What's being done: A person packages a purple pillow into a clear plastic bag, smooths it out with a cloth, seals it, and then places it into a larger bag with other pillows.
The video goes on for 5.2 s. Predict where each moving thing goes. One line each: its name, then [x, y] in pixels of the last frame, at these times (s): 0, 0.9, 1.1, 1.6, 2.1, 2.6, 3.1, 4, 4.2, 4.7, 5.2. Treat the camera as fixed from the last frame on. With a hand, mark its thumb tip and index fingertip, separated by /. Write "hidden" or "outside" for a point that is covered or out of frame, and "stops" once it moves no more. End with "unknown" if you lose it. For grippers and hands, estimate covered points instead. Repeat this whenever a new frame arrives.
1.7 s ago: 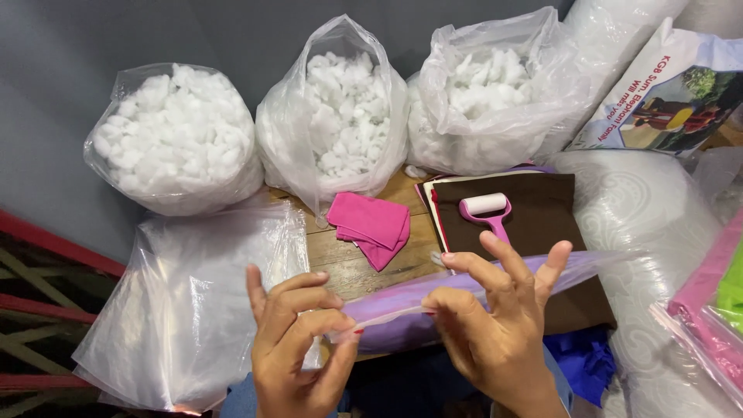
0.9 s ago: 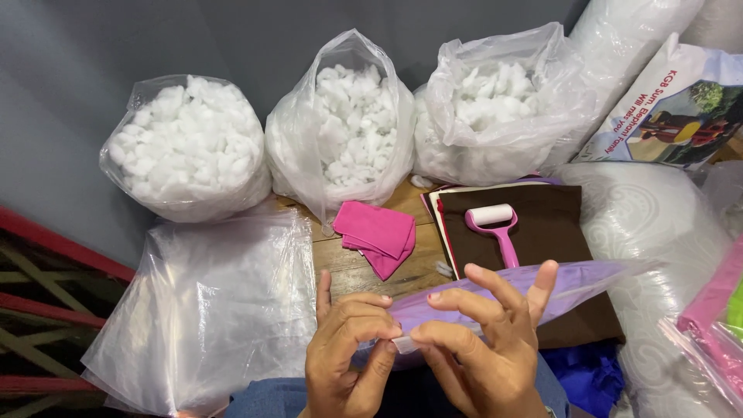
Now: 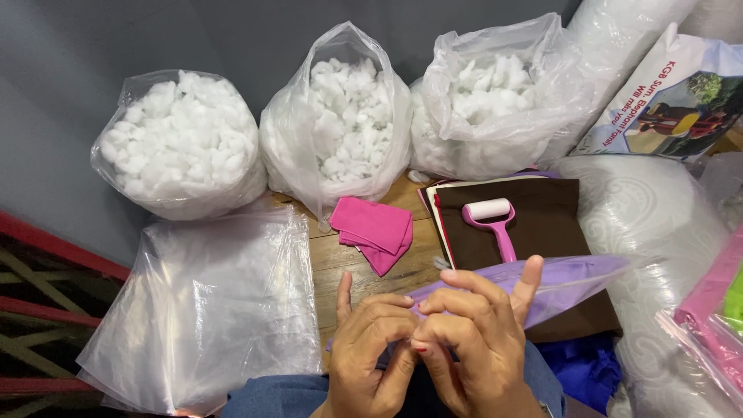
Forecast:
purple pillow in clear zip bag: [482, 300] [496, 292] [496, 289] [367, 292] [329, 256] [354, 278] [364, 255] [359, 250] [363, 249] [363, 251] [363, 239]
left hand: [420, 344]/[420, 336] [417, 338]/[417, 331] [399, 336]/[401, 323] [250, 270]/[251, 274] [233, 286]/[211, 246] [260, 315]/[261, 281] [340, 307]/[330, 280] [361, 257]/[343, 245] [356, 221]/[337, 203] [352, 235]/[331, 218] [364, 266]/[314, 221]
right hand: [406, 341]/[419, 325] [417, 336]/[421, 321] [416, 323]/[417, 317] [466, 258]/[467, 252] [425, 283]/[428, 229] [486, 273]/[442, 238] [415, 273]/[417, 249] [382, 242]/[389, 225] [365, 221]/[372, 198] [402, 232]/[419, 217] [363, 363]/[348, 321]

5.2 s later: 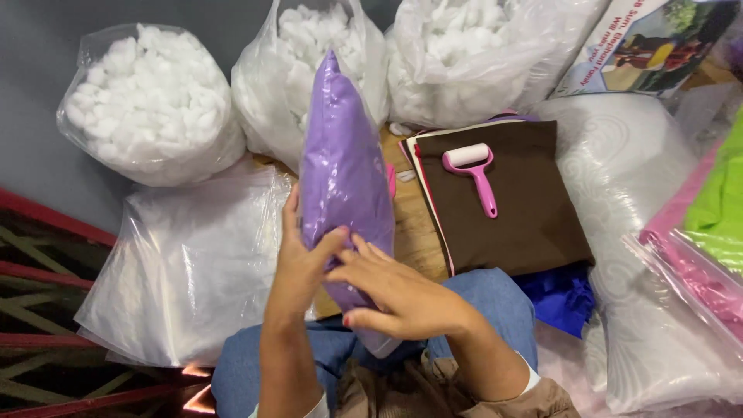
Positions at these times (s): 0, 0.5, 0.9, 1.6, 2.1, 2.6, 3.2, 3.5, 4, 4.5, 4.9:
purple pillow in clear zip bag: [346, 197] [360, 256] [357, 256] [358, 252] [356, 256] [355, 234] [353, 234] [367, 238] [365, 238] [380, 235] [382, 242]
left hand: [348, 225]/[298, 184] [295, 249]/[258, 223] [364, 259]/[346, 236] [347, 243]/[321, 228] [311, 256]/[301, 246] [352, 267]/[331, 248] [347, 210]/[326, 193] [389, 232]/[358, 214] [287, 273]/[268, 259] [367, 234]/[342, 216] [357, 220]/[333, 204]
right hand: [348, 311]/[333, 274] [393, 227]/[399, 208] [370, 249]/[378, 221] [366, 236]/[372, 212] [402, 244]/[413, 221] [370, 258]/[377, 230] [379, 211]/[397, 191] [388, 255]/[389, 228] [316, 290]/[304, 266] [377, 213]/[383, 188] [377, 200]/[381, 184]

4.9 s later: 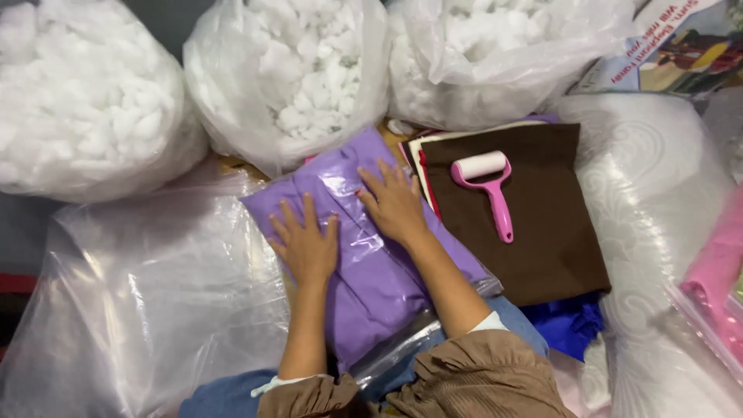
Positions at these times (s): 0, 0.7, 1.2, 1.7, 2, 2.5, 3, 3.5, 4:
purple pillow in clear zip bag: [366, 246] [382, 230] [633, 247] outside outside outside outside outside outside
left hand: [335, 220]/[305, 200] [322, 275]/[302, 227] [510, 250]/[511, 183] outside outside outside outside outside outside
right hand: [360, 196]/[363, 174] [453, 293]/[455, 214] [691, 361]/outside unknown

